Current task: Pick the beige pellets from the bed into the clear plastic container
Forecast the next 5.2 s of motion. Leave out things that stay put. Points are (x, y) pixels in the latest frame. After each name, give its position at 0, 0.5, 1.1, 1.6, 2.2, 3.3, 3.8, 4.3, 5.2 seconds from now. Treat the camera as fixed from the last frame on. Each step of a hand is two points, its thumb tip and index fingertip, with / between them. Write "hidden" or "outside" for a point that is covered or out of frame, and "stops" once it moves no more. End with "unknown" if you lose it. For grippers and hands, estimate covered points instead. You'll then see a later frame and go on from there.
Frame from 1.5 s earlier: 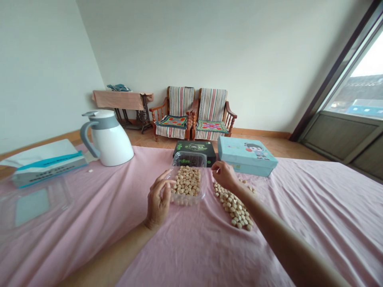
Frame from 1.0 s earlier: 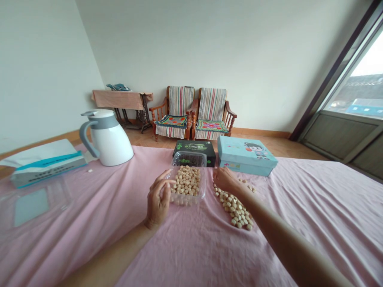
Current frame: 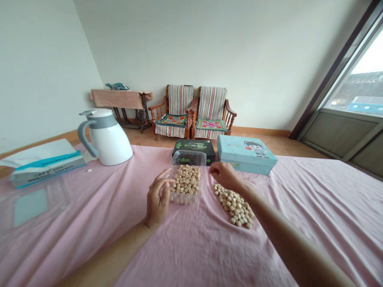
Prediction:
right hand: (215, 174)/(210, 175) (218, 183)/(213, 184) (228, 190)/(222, 190) (213, 175)/(210, 174) (234, 188)/(230, 189) (215, 169)/(210, 165) (239, 189)/(234, 189) (238, 190)/(233, 188) (232, 177)/(225, 177)

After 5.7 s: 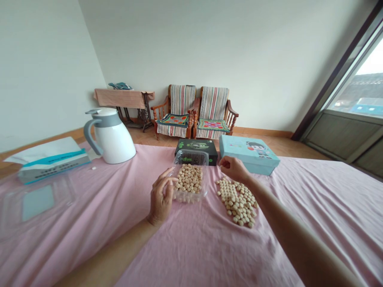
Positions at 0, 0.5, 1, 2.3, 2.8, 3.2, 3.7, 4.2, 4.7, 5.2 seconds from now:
right hand: (223, 168)/(220, 167) (228, 176)/(222, 176) (215, 166)/(213, 163) (227, 173)/(220, 174) (220, 167)/(217, 167) (226, 174)/(220, 175) (227, 175)/(223, 175) (224, 177)/(220, 177) (221, 167)/(218, 166) (222, 180)/(218, 180)

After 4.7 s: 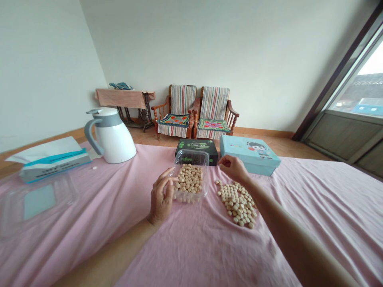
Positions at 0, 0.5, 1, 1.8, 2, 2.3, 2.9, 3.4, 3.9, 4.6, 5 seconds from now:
left hand: (172, 182)/(178, 181) (172, 182)/(178, 180) (172, 182)/(178, 180) (172, 182)/(179, 180) (171, 182)/(178, 180) (172, 182)/(178, 180) (172, 182)/(178, 181) (176, 182)/(176, 171) (235, 212)/(241, 212) (222, 179)/(224, 176) (235, 200)/(239, 203)
right hand: (221, 167)/(219, 166) (222, 180)/(218, 180) (222, 179)/(219, 181) (222, 175)/(220, 175) (216, 162)/(212, 159) (220, 178)/(215, 178) (217, 161)/(213, 158) (257, 175)/(251, 177) (259, 175)/(252, 178) (254, 178)/(249, 180) (254, 179)/(249, 180)

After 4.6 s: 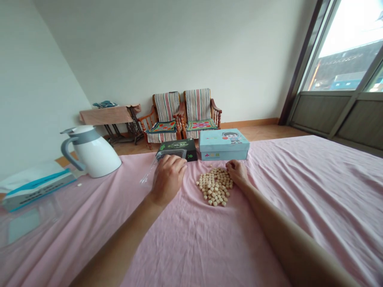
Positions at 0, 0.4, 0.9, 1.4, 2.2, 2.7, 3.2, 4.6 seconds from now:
left hand: (187, 168)/(190, 166) (209, 186)/(214, 188) (187, 161)/(190, 157) (207, 190)/(211, 191) (211, 187)/(215, 187) (181, 157)/(184, 151) (205, 197)/(208, 198) (213, 247)/(214, 244)

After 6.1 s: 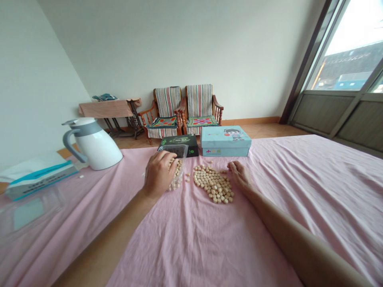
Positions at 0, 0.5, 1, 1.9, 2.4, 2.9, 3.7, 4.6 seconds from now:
left hand: (179, 161)/(179, 159) (212, 188)/(218, 189) (184, 156)/(187, 151) (186, 158)/(188, 157) (196, 184)/(200, 178) (193, 184)/(198, 183) (192, 180)/(197, 170) (193, 168)/(196, 169)

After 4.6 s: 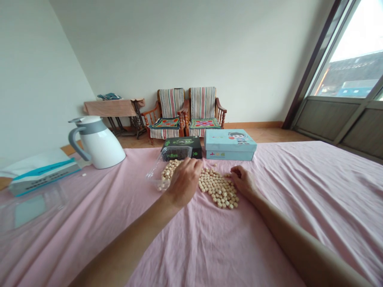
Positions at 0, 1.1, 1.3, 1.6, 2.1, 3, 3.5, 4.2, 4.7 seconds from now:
left hand: (198, 170)/(201, 172) (200, 184)/(206, 183) (190, 164)/(193, 165) (201, 189)/(208, 191) (202, 189)/(208, 190) (202, 188)/(208, 189) (198, 171)/(203, 172) (199, 187)/(205, 188) (192, 162)/(194, 160)

